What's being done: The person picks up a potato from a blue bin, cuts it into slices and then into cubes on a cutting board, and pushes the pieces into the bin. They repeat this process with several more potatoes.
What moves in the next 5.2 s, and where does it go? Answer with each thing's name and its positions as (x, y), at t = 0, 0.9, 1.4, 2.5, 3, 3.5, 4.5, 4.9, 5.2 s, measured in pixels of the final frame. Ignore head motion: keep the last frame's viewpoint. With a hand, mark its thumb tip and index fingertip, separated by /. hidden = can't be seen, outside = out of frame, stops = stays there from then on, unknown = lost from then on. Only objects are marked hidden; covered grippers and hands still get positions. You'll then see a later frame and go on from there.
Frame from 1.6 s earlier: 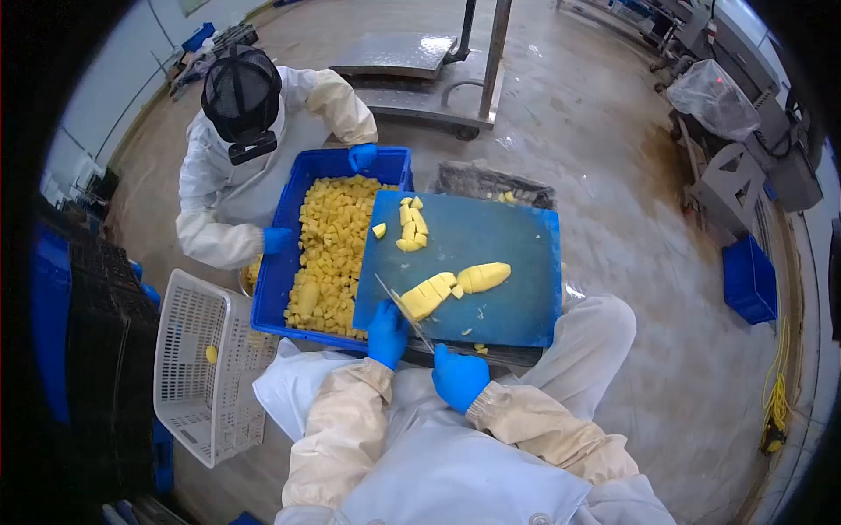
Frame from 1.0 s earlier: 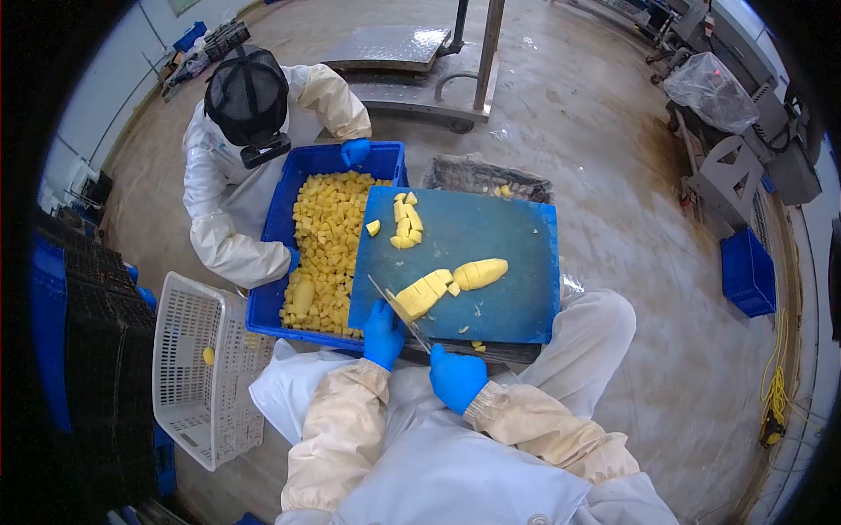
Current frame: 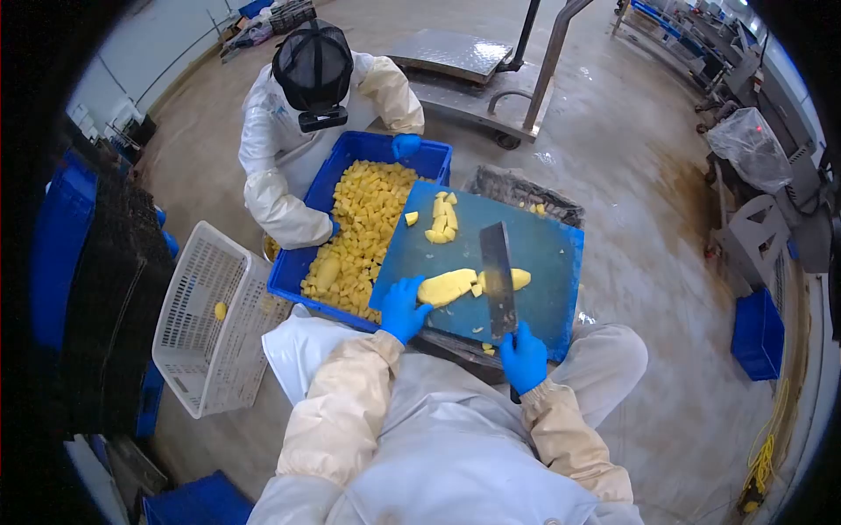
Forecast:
steel cleaver: (498, 281) (546, 298) (475, 270) (489, 274) (492, 280) (499, 273) (542, 295) stops
chopped peeled potato: (470, 283) (479, 282) (457, 259) (431, 253) stops
long peeled potato: (327, 273) (327, 273) (327, 273) (327, 273) (327, 273) (372, 276) (516, 286) (518, 287) (495, 290)
left hand: (428, 307)/(422, 281) (463, 313)/(450, 276) (443, 273)/(442, 249) (364, 251)/(364, 240) (303, 295)/(303, 294) (331, 264)/(330, 260) (520, 288)/(508, 264) (517, 286)/(506, 267) (492, 292)/(479, 266)
right hand: (505, 336)/(512, 336) (532, 341)/(539, 344) (467, 314)/(477, 316) (486, 317)/(494, 317) (499, 318)/(498, 316) (500, 312)/(500, 308) (541, 343)/(550, 345) stops

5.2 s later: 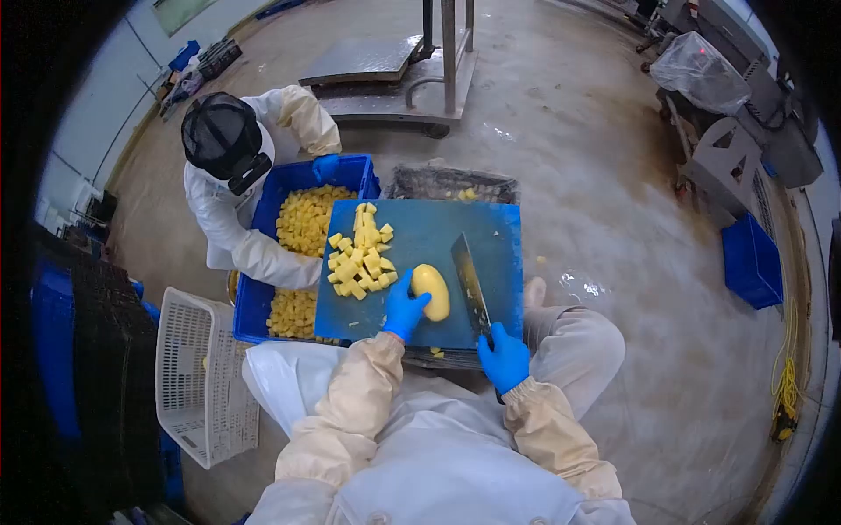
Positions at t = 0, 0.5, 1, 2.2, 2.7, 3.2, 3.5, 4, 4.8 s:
steel cleaver: (470, 283) (448, 286) (441, 280) (447, 279) (453, 284) (446, 296) (444, 299) (437, 302) (436, 306)
long peeled potato: (431, 291) (436, 290) (435, 291) (447, 298) stops
left hand: (427, 295)/(411, 271) (434, 295)/(416, 272) (436, 292)/(417, 273) (444, 298)/(428, 273) (441, 297)/(427, 273) (438, 299)/(427, 276) (436, 299)/(427, 275) (437, 301)/(429, 278) (428, 249)/(424, 252)
right hand: (481, 338)/(491, 338) (467, 342)/(475, 342) (468, 345)/(471, 340) (466, 333)/(471, 329) (469, 343)/(476, 339) (466, 359)/(472, 353) (462, 360)/(468, 356) (460, 365)/(465, 357) (451, 360)/(457, 353)

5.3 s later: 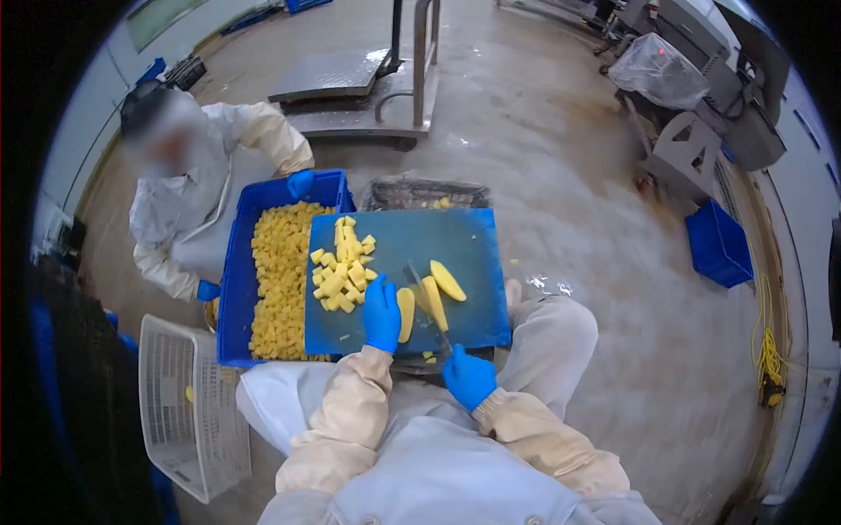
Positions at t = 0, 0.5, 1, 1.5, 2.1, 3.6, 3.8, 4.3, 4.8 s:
steel cleaver: (426, 302) (469, 309) (460, 319) (456, 316) (468, 315) (454, 315) (445, 306) (437, 300) (443, 294)
left hand: (392, 287)/(381, 275) (415, 321)/(396, 294) (406, 309)/(396, 301) (445, 313)/(428, 301) (437, 312)/(434, 298) (430, 313)/(408, 293) (430, 313)/(409, 293) (425, 316)/(409, 291) (426, 328)/(400, 304)
right hand: (450, 363)/(455, 358) (487, 367)/(493, 364) (485, 372)/(492, 369) (482, 365)/(488, 362) (492, 366)/(498, 361) (474, 364)/(480, 363) (471, 363)/(475, 359) (464, 358)/(468, 351) (470, 348)/(475, 347)

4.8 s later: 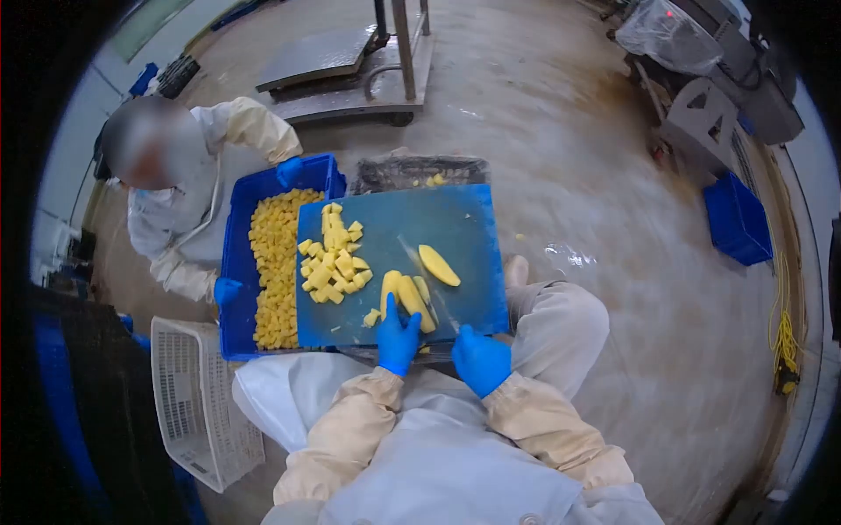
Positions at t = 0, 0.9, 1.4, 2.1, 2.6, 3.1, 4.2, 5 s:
steel cleaver: (428, 283) (475, 296) (489, 292) (449, 302) (436, 293) (421, 290) (404, 271) (482, 263)
long peeled potato: (414, 302) (419, 284) (408, 312) (417, 303) (413, 293) stops
left hand: (416, 317)/(388, 294) (428, 285)/(428, 283) (444, 264)/(444, 263) (426, 320)/(419, 297) (415, 302)/(394, 282) (415, 294)/(392, 275) (415, 296)/(392, 276) (420, 286)/(427, 272)
right hand: (459, 342)/(464, 340) (492, 355)/(498, 340) (499, 342)/(502, 338) (477, 354)/(484, 350) (466, 346)/(472, 344) (453, 341)/(460, 339) (438, 321)/(442, 313) (498, 320)/(502, 312)

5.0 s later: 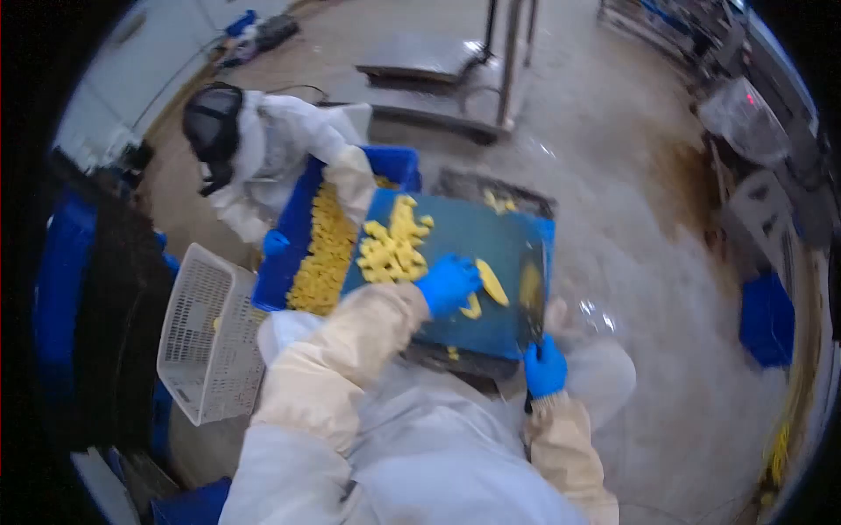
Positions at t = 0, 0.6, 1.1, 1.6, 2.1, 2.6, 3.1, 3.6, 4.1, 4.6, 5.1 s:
steel cleaver: (532, 291) (531, 293) (505, 280) (500, 270) (549, 274) (539, 294) (542, 296) (528, 303) (522, 290) (521, 286) (514, 281)
long peeled potato: (467, 298) (503, 288) (477, 288) (479, 285) (481, 292) (477, 292) (473, 292) (468, 292) (491, 283) stops
left hand: (471, 295)/(480, 285) (520, 264)/(519, 261) (489, 289)/(492, 274) (492, 286)/(493, 273) (495, 273)/(508, 268) (485, 280)/(494, 276) (469, 278)/(483, 271) (456, 290)/(473, 281) (492, 293)/(489, 274) stops
right hand: (532, 346)/(537, 341) (534, 341)/(540, 333) (517, 334)/(523, 334) (510, 324)/(517, 320) (542, 327)/(549, 329) (536, 341)/(540, 343) (536, 342)/(539, 346) (526, 348)/(530, 347) (526, 340)/(534, 339) stops

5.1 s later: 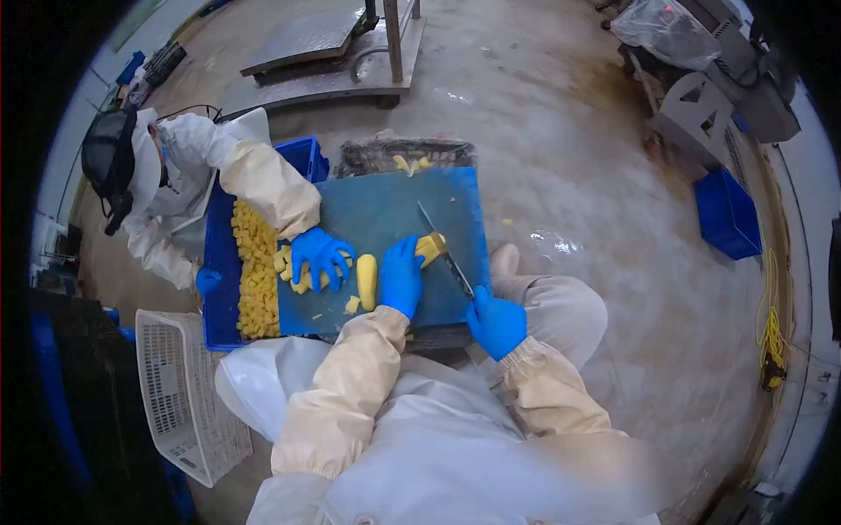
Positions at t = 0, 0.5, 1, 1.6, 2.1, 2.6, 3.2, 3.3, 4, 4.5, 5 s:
steel cleaver: (443, 247) (432, 235) (431, 247) (428, 246) (424, 240) (416, 251) (416, 251) (414, 248) (410, 263) (402, 268) (400, 265)
long peeled potato: (422, 251) (422, 252) (419, 253) (421, 252) (416, 255) (419, 253) (408, 261) (407, 260) (404, 262) (413, 256) (415, 254)
left hand: (420, 258)/(413, 238) (421, 260)/(412, 239) (414, 270)/(413, 250) (414, 269)/(416, 251) (409, 272)/(405, 254) (409, 270)/(409, 257) (400, 274)/(404, 259) (400, 274)/(402, 259) (392, 279)/(387, 266) (401, 277)/(393, 261) (398, 276)/(395, 261)
right hand: (473, 304)/(479, 298) (462, 288)/(466, 283) (461, 308)/(469, 304) (461, 306)/(467, 302) (454, 303)/(460, 299) (448, 313)/(456, 309) (446, 298)/(455, 291) (442, 294)/(452, 286) (443, 318)/(452, 315) (436, 322)/(443, 319) (436, 326)/(441, 315)

